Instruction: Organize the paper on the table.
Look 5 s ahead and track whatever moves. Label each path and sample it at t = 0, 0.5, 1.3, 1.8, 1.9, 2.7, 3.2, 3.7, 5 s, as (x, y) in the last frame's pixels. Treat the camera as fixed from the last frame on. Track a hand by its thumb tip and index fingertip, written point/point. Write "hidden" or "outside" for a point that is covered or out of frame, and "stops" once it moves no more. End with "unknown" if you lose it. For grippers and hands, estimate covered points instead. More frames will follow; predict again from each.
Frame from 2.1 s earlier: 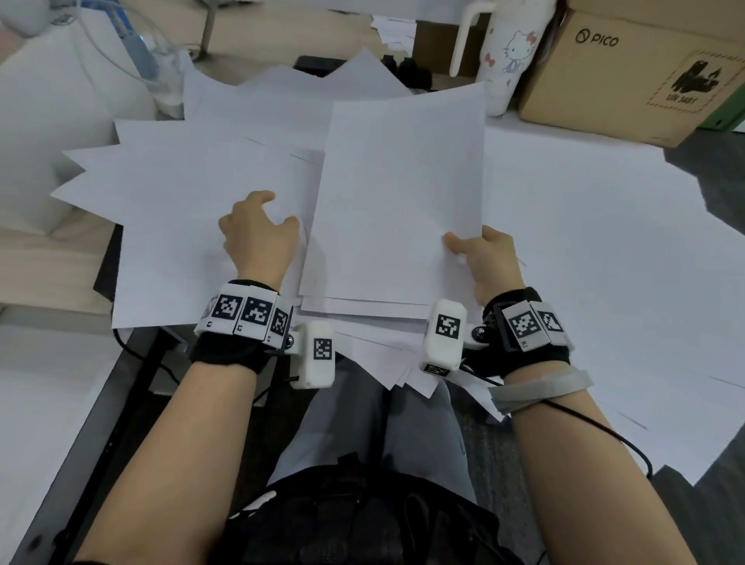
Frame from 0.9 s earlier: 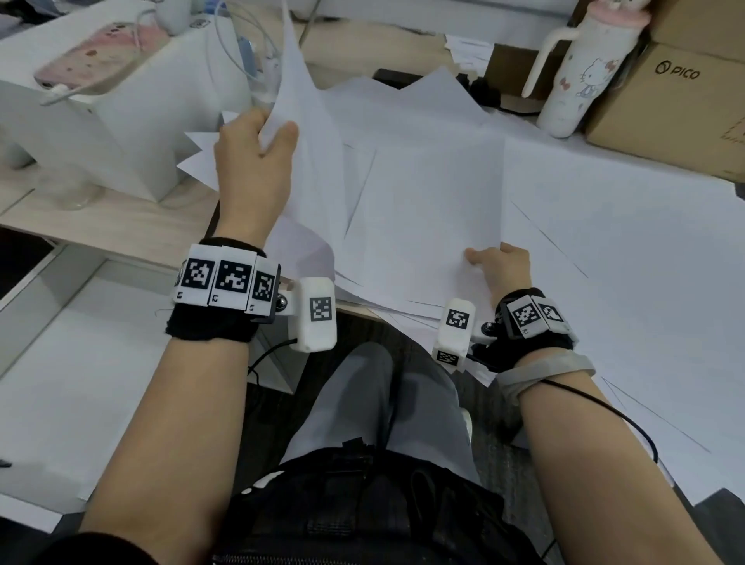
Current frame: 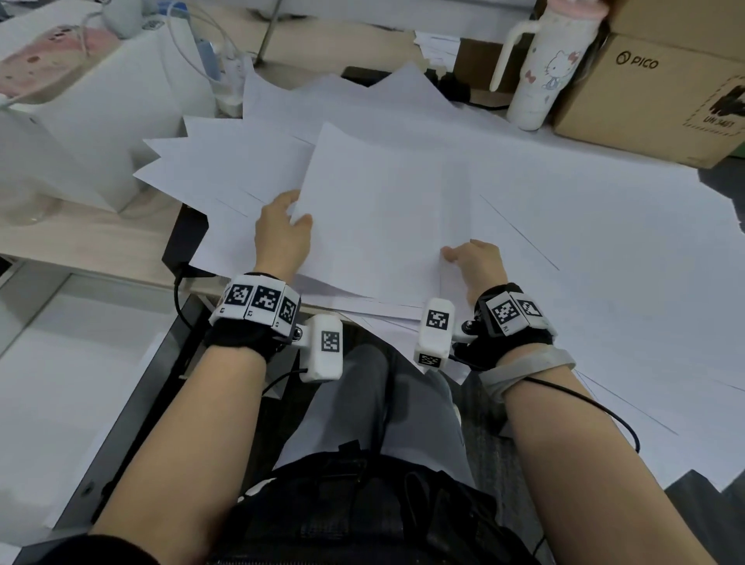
stack of white paper: (407, 233) (402, 233) (490, 128) (519, 133) (525, 147) (543, 236) (523, 251) (523, 240) (460, 277)
white paper sheet: (372, 215) (394, 225) hidden hidden hidden hidden hidden hidden hidden
white paper sheet: hidden hidden hidden hidden hidden (423, 229) (429, 231) (410, 194) (403, 124)
left hand: (307, 214)/(300, 191) (336, 232)/(334, 221) (394, 179)/(391, 147) (430, 148)/(433, 147) (438, 162)/(440, 159) (399, 236)/(371, 217) (419, 249)/(404, 227) (378, 214)/(383, 211) (322, 135)/(334, 125)
right hand: (449, 256)/(455, 250) (447, 249)/(452, 256) (533, 198)/(540, 185) (527, 217)/(538, 210) (530, 227)/(539, 219) (557, 283)/(570, 280) (549, 289)/(562, 285) (548, 283)/(560, 276) (501, 274)/(504, 272)

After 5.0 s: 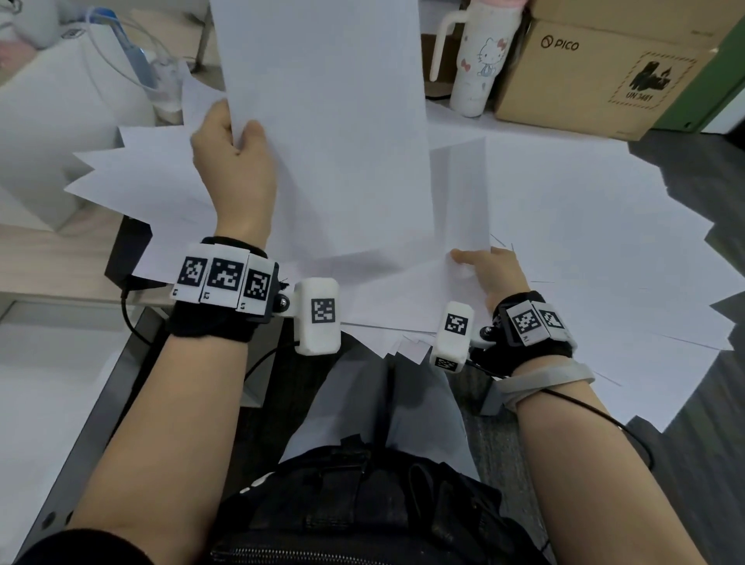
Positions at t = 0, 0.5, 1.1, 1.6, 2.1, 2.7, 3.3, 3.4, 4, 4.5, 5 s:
stack of white paper: (413, 262) (420, 237) (400, 175) (401, 112) (396, 121) (400, 166) (399, 170) (399, 169) (403, 193) (412, 213) (409, 216)
white paper sheet: (332, 117) (392, 213) (400, 170) hidden hidden hidden hidden hidden hidden hidden hidden
white paper sheet: (280, 107) (280, 107) (280, 107) (280, 107) (280, 107) (305, 101) (279, 74) (286, 77) (332, 121) (324, 178) (312, 183)
left hand: (252, 132)/(262, 121) (326, 216)/(335, 213) (333, 199)/(332, 196) (332, 137)/(325, 125) (313, 136)/(325, 147) (304, 140)/(302, 138) (286, 139)/(286, 132) (283, 121)/(281, 117) (276, 136)/(275, 119) (280, 213)/(274, 180) (289, 221)/(294, 198)
right hand: (450, 255)/(454, 253) (464, 229)/(467, 244) (446, 201)/(448, 201) (435, 172)/(443, 157) (424, 175)/(427, 168) (429, 185)/(438, 185) (427, 186)/(437, 191) (427, 186)/(437, 191) (437, 192)/(448, 199) (451, 222)/(463, 228) (454, 234)/(463, 239)

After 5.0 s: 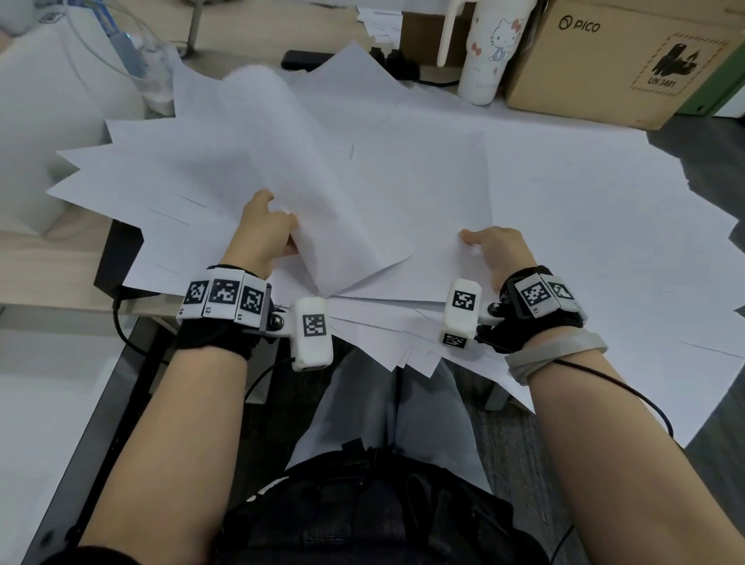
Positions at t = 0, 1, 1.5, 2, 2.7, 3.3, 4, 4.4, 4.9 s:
stack of white paper: (417, 215) (428, 217) (411, 209) (410, 106) (435, 115) (401, 191) (393, 196) (393, 199) (415, 205)
white paper sheet: (314, 186) (364, 187) (411, 203) hidden hidden hidden hidden hidden hidden
white paper sheet: hidden hidden hidden hidden (265, 161) (266, 176) (253, 111) (277, 120) (329, 173)
left hand: (290, 223)/(294, 198) (302, 226)/(313, 198) (338, 219)/(341, 203) (319, 159)/(322, 132) (327, 155)/(342, 165) (256, 208)/(219, 207) (263, 165)/(266, 177) (244, 91)/(254, 73) (274, 169)/(264, 148)
right hand: (465, 236)/(473, 239) (471, 218)/(479, 234) (461, 219)/(464, 212) (476, 174)/(478, 154) (452, 206)/(459, 197) (432, 223)/(439, 224) (427, 229)/(438, 232) (423, 239)/(433, 235) (433, 223)/(438, 227)

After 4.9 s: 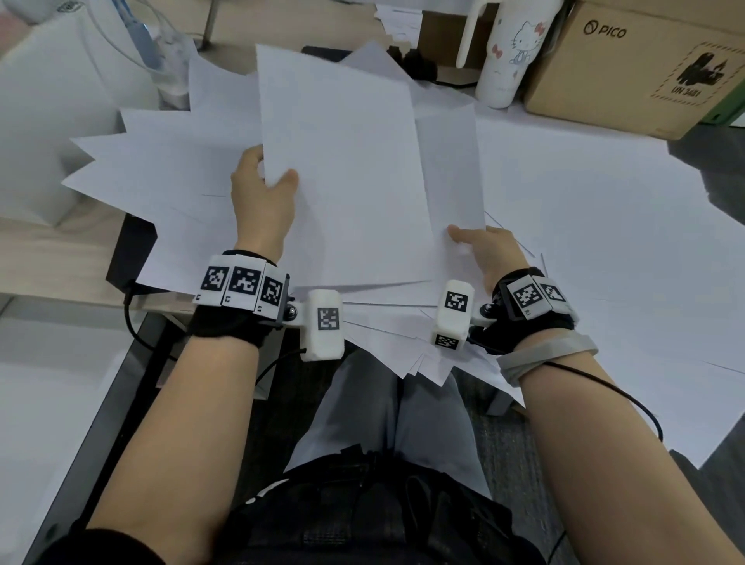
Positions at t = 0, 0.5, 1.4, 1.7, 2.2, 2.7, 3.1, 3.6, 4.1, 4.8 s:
stack of white paper: (431, 210) (408, 211) (439, 121) (469, 140) (474, 158) (489, 222) (482, 231) (485, 220) (461, 225) (453, 273)
white paper sheet: (347, 175) (393, 203) hidden hidden hidden hidden hidden hidden hidden hidden
white paper sheet: hidden hidden hidden hidden hidden (371, 210) (372, 219) (372, 207) (347, 196) (396, 117)
left hand: (291, 168)/(282, 147) (331, 213)/(325, 185) (344, 165)/(341, 135) (392, 186)/(383, 164) (336, 184)/(332, 191) (360, 250)/(317, 207) (353, 231)/(321, 196) (336, 213)/(337, 220) (331, 233)/(339, 231) (311, 102)/(326, 102)
right hand: (448, 228)/(453, 232) (446, 220)/(448, 231) (508, 173)/(496, 177) (500, 206)/(504, 211) (492, 231)/(494, 232) (515, 270)/(521, 268) (512, 271)/(520, 269) (513, 265)/(526, 267) (496, 264)/(510, 265) (491, 269)/(502, 272)

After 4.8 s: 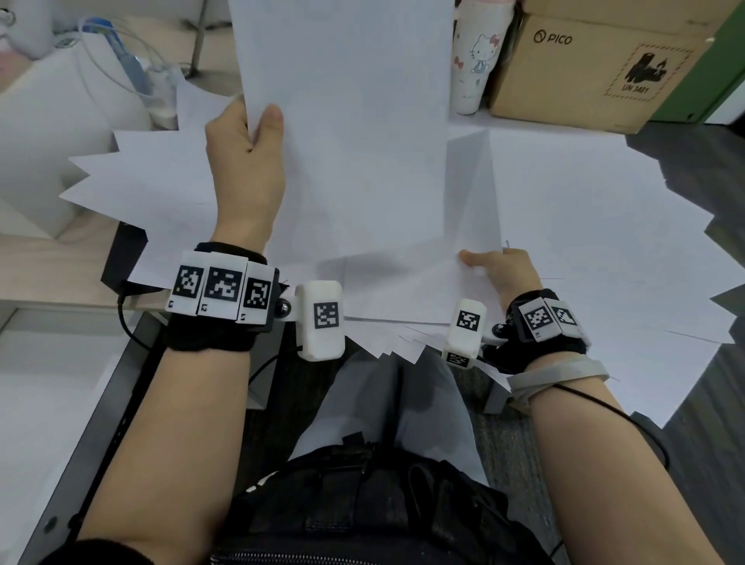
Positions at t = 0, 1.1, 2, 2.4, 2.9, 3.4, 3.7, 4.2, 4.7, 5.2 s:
stack of white paper: (425, 262) (418, 221) (438, 147) (373, 190) (344, 223) (342, 223) (350, 220) (349, 220) (350, 224) (377, 293)
white paper sheet: (349, 117) (416, 218) hidden hidden hidden hidden hidden hidden hidden hidden
bunch of white paper sheets: hidden hidden (217, 233) (217, 233) (192, 237) (180, 239) (129, 208) (165, 231) (31, 122) (248, 137)
left hand: (274, 108)/(285, 107) (342, 218)/(336, 218) (365, 202)/(364, 184) (238, 216)/(207, 199) (174, 244)/(134, 209) (205, 243)/(207, 236) (115, 167)/(139, 196) (194, 243)/(195, 241) (116, 102)/(106, 92) (199, 102)/(195, 89)
right hand: (458, 255)/(470, 258) (465, 237)/(469, 269) (448, 241)/(457, 230) (410, 249)/(413, 245) (379, 256)/(391, 254) (381, 258)/(393, 258) (386, 258)/(398, 256) (386, 258)/(397, 258) (384, 257)/(401, 257) (414, 271)/(411, 265)

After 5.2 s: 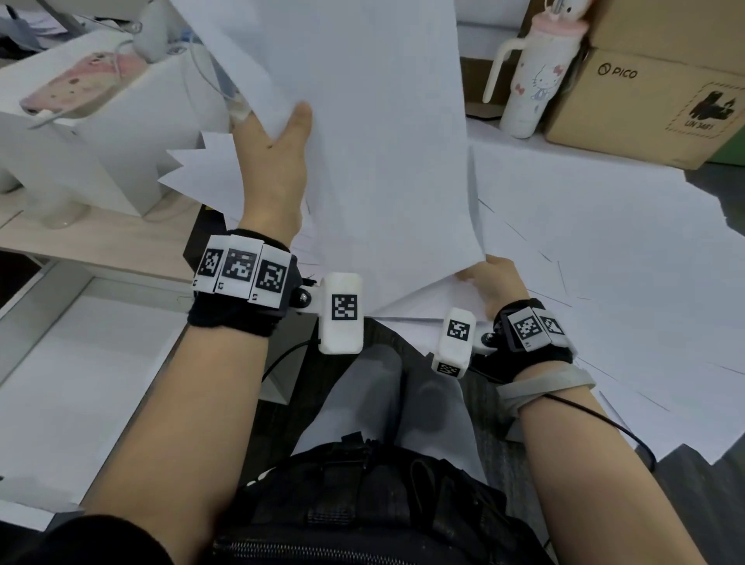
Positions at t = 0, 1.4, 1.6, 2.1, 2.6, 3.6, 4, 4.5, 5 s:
stack of white paper: (425, 297) (419, 250) (420, 253) (418, 252) (415, 246) (419, 222) (443, 140) (467, 148) (462, 155)
bunch of white paper sheets: (372, 134) (400, 222) (402, 225) (406, 227) (413, 229) (421, 216) hidden hidden hidden
left hand: (307, 105)/(303, 94) (340, 248)/(335, 243) (352, 249)/(344, 247) (317, 246)/(321, 235) (349, 238)/(353, 244) (349, 231)/(335, 223) (351, 161)/(353, 149) (382, 159)/(394, 162) (391, 180)/(395, 182)
right hand: (464, 279)/(461, 273) (488, 256)/(485, 250) (489, 255)/(491, 257) (487, 249)/(484, 250) (476, 256)/(477, 257) (476, 257)/(477, 235) (505, 212)/(519, 186) (498, 210)/(512, 189) (494, 219)/(502, 203)

